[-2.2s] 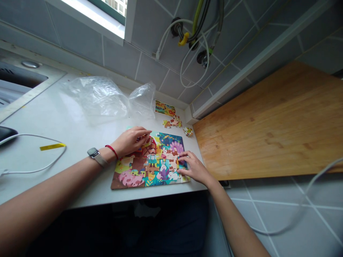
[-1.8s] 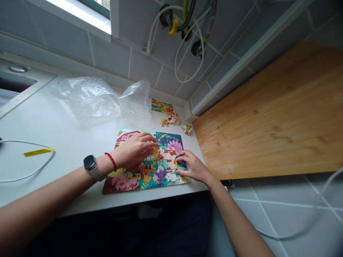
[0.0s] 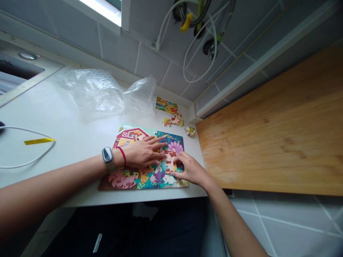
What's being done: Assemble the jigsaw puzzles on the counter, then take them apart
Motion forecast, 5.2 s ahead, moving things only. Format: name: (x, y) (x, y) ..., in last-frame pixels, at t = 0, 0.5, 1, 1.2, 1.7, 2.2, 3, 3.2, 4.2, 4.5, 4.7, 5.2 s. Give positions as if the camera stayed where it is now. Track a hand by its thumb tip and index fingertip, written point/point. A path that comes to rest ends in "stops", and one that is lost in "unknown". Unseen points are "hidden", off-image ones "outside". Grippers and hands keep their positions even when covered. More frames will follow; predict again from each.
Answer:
brown and cream cow-patterned puzzle piece: (171, 166) (179, 163) (179, 157) stops
right hand: (172, 173)/(173, 165) (180, 168)/(179, 161) (181, 162)/(176, 152) (180, 163)/(176, 151) (177, 160)/(176, 156) (177, 160)/(177, 153) (177, 160)/(175, 153) (177, 160)/(176, 153) (177, 160)/(177, 156) (178, 159)/(180, 159) (175, 163)/(176, 155) (179, 158)/(177, 153)

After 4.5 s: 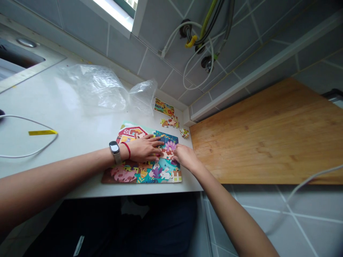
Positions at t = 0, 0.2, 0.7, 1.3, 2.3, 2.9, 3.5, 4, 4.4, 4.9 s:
brown and cream cow-patterned puzzle piece: (171, 155) (171, 155) (172, 156) (175, 156) (178, 155) (178, 155) (177, 155) (177, 156) (176, 163) (177, 164)
right hand: (173, 157)/(175, 157) (171, 160)/(171, 154) (175, 156)/(173, 152) (177, 156)/(177, 151) (179, 154)/(177, 152) (179, 153)/(177, 153) (178, 154)/(178, 152) (177, 154)/(178, 153) (176, 162)/(176, 161) (177, 162)/(177, 160)

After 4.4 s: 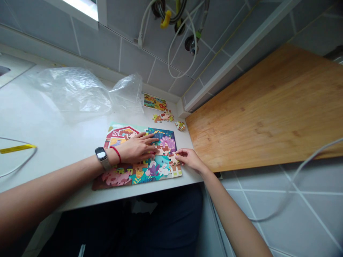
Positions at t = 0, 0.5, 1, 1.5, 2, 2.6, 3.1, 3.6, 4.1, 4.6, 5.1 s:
left hand: (155, 156)/(160, 153) (155, 156)/(160, 153) (154, 157)/(159, 153) (154, 157)/(159, 152) (154, 157)/(160, 153) (154, 155)/(160, 152) (156, 156)/(160, 152) (155, 156)/(160, 152) (155, 156)/(160, 152) (154, 156)/(160, 152) (148, 127)/(155, 124)
right hand: (173, 157)/(174, 156) (175, 156)/(175, 154) (185, 154)/(183, 151) (176, 174)/(175, 163) (177, 176)/(177, 161) (176, 176)/(175, 164) (176, 176)/(175, 164) (176, 177)/(179, 162) (177, 176)/(176, 164) (178, 176)/(180, 162) (181, 140)/(181, 135)

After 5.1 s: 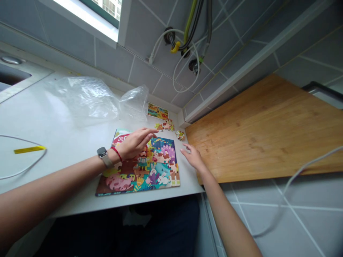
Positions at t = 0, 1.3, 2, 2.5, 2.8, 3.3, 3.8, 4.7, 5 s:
yellow-green puzzle piece: (181, 135) (172, 147) (172, 151) (174, 150) (174, 155) (174, 158) (174, 151) stops
left hand: (152, 135)/(159, 133) (147, 129)/(151, 132) (148, 131)/(151, 135) (155, 162)/(161, 158) (154, 170)/(162, 162) stops
right hand: (180, 150)/(181, 144) (166, 148)/(171, 139) (173, 154)/(174, 149) (176, 149)/(177, 148) (175, 154)/(175, 152) (174, 156)/(175, 154) (175, 148)/(176, 147) (178, 141)/(179, 132) (181, 142)/(181, 134)

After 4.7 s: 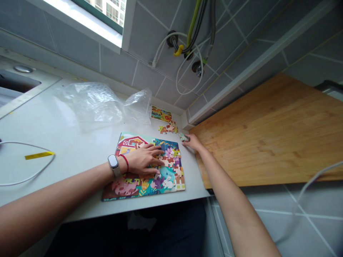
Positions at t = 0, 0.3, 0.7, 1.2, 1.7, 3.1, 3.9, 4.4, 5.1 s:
pale mint puzzle piece: (184, 138) (184, 139) (177, 146) (175, 145) (174, 145) (176, 146) stops
pink and brown puzzle piece: hidden hidden hidden hidden hidden (147, 157) (147, 157) (145, 151) (181, 158)
left hand: (160, 174)/(165, 166) (160, 174)/(165, 166) (160, 173)/(165, 166) (160, 173)/(165, 166) (161, 148)/(163, 146) (115, 181)/(123, 167) (134, 154)/(150, 143) (137, 154)/(144, 147) (181, 158)/(176, 156)
right hand: (182, 144)/(182, 135) (185, 145)/(185, 136) (180, 150)/(175, 145) (176, 146)/(174, 143) (174, 149)/(173, 145) (180, 152)/(177, 149) (182, 154)/(178, 152) (186, 153)/(181, 151) (184, 156)/(181, 150)

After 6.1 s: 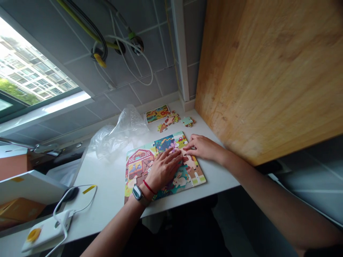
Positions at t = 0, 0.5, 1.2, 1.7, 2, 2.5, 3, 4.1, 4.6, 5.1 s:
brown and lime-green puzzle piece: (162, 128) (162, 128) (162, 128) (162, 128) (162, 128) (162, 128) (163, 126) (175, 135) (167, 147) (136, 183)
left hand: (179, 164)/(185, 157) (175, 166)/(185, 157) (175, 167)/(185, 158) (177, 167)/(186, 159) (177, 167)/(185, 158) (131, 180)/(134, 172) (165, 133)/(165, 122) (171, 136)/(165, 138) (165, 148)/(158, 151) (130, 183)/(126, 191)
right hand: (186, 153)/(183, 149) (184, 153)/(180, 151) (185, 153)/(181, 151) (183, 153)/(180, 153) (185, 149)/(179, 146) (187, 138)/(183, 139) (186, 138)/(182, 139) (185, 135)/(181, 129) (186, 138)/(178, 137) (186, 139)/(180, 141)

